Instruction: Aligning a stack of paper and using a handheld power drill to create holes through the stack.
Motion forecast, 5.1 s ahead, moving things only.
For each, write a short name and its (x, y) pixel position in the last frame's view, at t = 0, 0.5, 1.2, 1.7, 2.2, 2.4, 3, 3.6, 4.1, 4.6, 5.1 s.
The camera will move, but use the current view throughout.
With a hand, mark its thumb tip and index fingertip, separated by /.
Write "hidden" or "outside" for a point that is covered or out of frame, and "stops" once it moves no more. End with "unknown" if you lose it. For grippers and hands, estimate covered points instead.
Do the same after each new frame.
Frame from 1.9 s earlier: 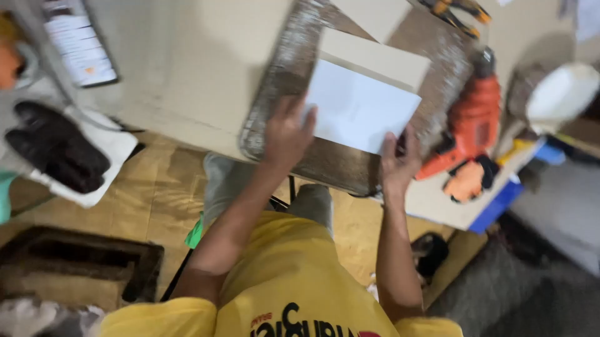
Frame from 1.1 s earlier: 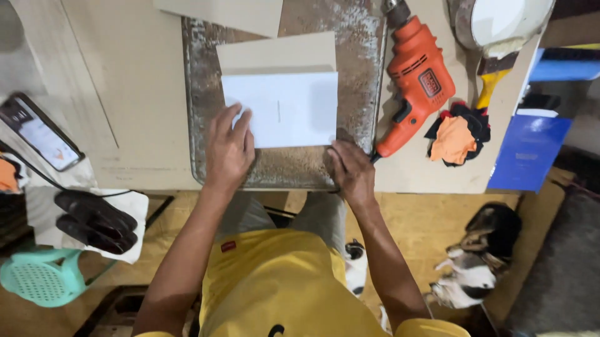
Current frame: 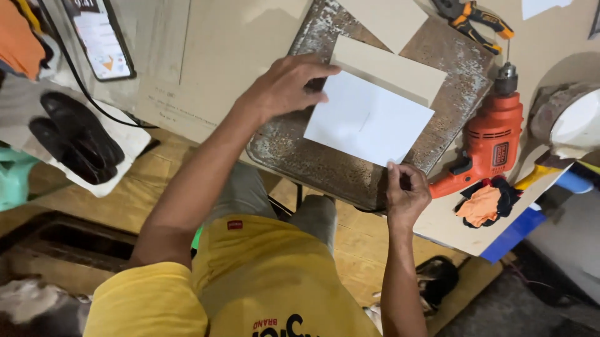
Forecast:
left hand: (325, 100)/(339, 70) (318, 109)/(337, 67) (307, 131)/(335, 67) (332, 83)/(337, 62) (337, 83)/(344, 63) (331, 88)/(341, 64) (336, 82)/(344, 62) (336, 84)/(345, 62) (337, 83)/(342, 61) (335, 68)/(336, 62) (335, 70)/(339, 63)
right hand: (392, 164)/(396, 169) (393, 163)/(396, 166) (391, 162)/(394, 166) (391, 162)/(398, 164) (393, 163)/(398, 165) (429, 146)/(431, 143) (429, 114)/(433, 106) (424, 118)/(438, 100) (430, 115)/(429, 109) (427, 116)/(436, 105) (428, 117)/(436, 107)

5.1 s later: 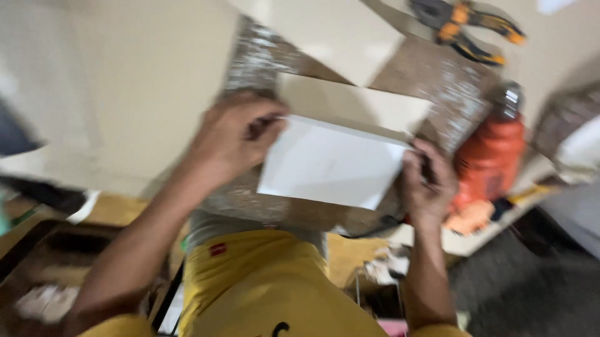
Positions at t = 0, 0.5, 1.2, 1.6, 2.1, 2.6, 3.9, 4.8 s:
loose beige cardboard rectangle: (326, 33) (326, 33) (326, 33) (326, 33) (326, 33) (326, 33) (225, 142) (282, 115)
left hand: (281, 128)/(286, 115) (283, 128)/(289, 113) (279, 128)/(281, 115) (277, 129)/(274, 100) (282, 160)/(268, 133) (277, 160)/(266, 137) (186, 203)/(188, 180) (247, 183)/(253, 152)
right hand: (408, 152)/(417, 141) (407, 156)/(411, 145) (407, 154)/(410, 145) (410, 156)/(416, 147) (412, 155)/(417, 146) (432, 146)/(435, 138) (309, 226)/(321, 205) (382, 206)/(402, 193)

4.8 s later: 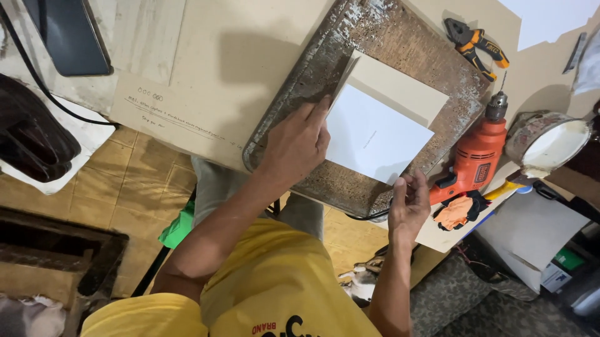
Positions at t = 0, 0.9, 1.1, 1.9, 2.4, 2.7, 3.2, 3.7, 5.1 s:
loose beige cardboard rectangle: (339, 86) (343, 88) (344, 88) (342, 89) (341, 91) (341, 91) (343, 93) (266, 74) (444, 185)
left hand: (319, 125)/(327, 101) (346, 124)/(337, 98) (345, 123)/(338, 99) (343, 129)/(337, 102) (342, 131)/(335, 105) (342, 130)/(335, 104) (343, 130)/(336, 106) (270, 115)/(257, 90) (320, 149)/(342, 103)
right hand: (401, 181)/(417, 171) (400, 163)/(414, 162) (398, 161)/(415, 160) (412, 168)/(408, 157) (411, 170)/(408, 158) (410, 170)/(407, 159) (410, 171)/(408, 158) (427, 177)/(429, 165) (444, 202)/(439, 205)

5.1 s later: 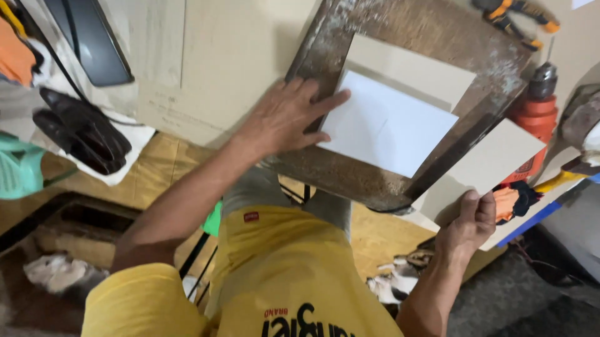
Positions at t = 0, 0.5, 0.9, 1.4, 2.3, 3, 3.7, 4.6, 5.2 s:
loose beige cardboard rectangle: (478, 173) (481, 178) (446, 163) (437, 153) (444, 133) (440, 133) (448, 135) (493, 126) (483, 108)
left hand: (327, 140)/(346, 90) (326, 138)/(344, 97) (343, 140)/(354, 89) (366, 135)/(360, 91) (362, 135)/(360, 89) (360, 133)/(361, 88) (355, 130)/(357, 88) (356, 128)/(355, 91) (359, 124)/(360, 85)
right hand: (475, 193)/(470, 197) (476, 201)/(485, 192) (447, 195)/(461, 185) (438, 190)/(445, 176) (445, 161)/(442, 147) (435, 160)/(432, 152) (433, 159)/(431, 156) (485, 132)/(515, 119) (453, 119)/(459, 112)

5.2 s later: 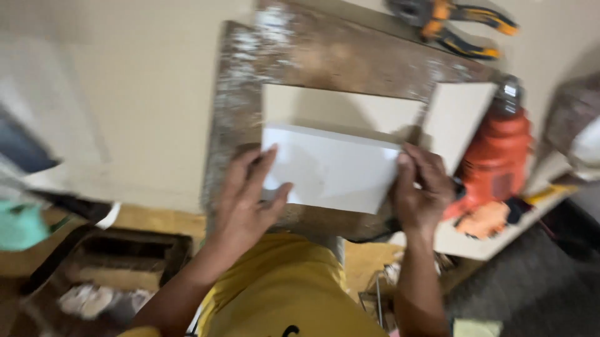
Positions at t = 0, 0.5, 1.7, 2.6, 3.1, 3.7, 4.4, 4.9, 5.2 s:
orange power drill: (493, 157) (493, 157) (493, 157) (493, 157) (493, 157) (498, 156) outside outside outside
left hand: (289, 185)/(276, 149) (269, 146)/(274, 117) (272, 140)/(279, 127) (352, 204)/(352, 168) (349, 203)/(349, 175) (359, 211)/(354, 159) (363, 209)/(356, 157) (369, 209)/(357, 152) (371, 210)/(357, 151)
right hand: (404, 155)/(409, 147) (401, 152)/(409, 141) (404, 152)/(403, 146) (401, 158)/(399, 152) (469, 216)/(476, 206) (489, 201)/(478, 179) outside outside outside

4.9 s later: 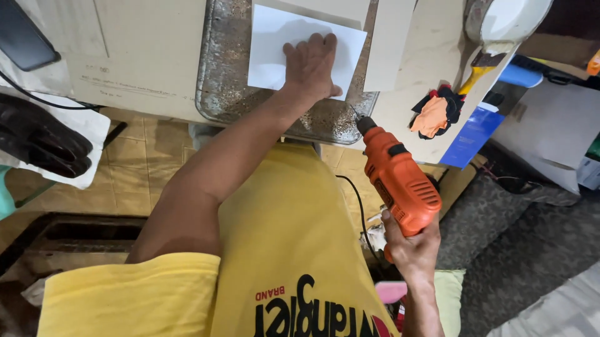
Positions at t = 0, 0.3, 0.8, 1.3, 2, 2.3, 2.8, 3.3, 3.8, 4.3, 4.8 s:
orange power drill: (400, 182) (393, 173) (389, 167) (391, 167) stops
right hand: (388, 213)/(409, 195) (383, 204)/(401, 190) (380, 197)/(404, 179) (381, 198)/(403, 181) (384, 195)/(414, 170) (385, 195)/(407, 181) stops

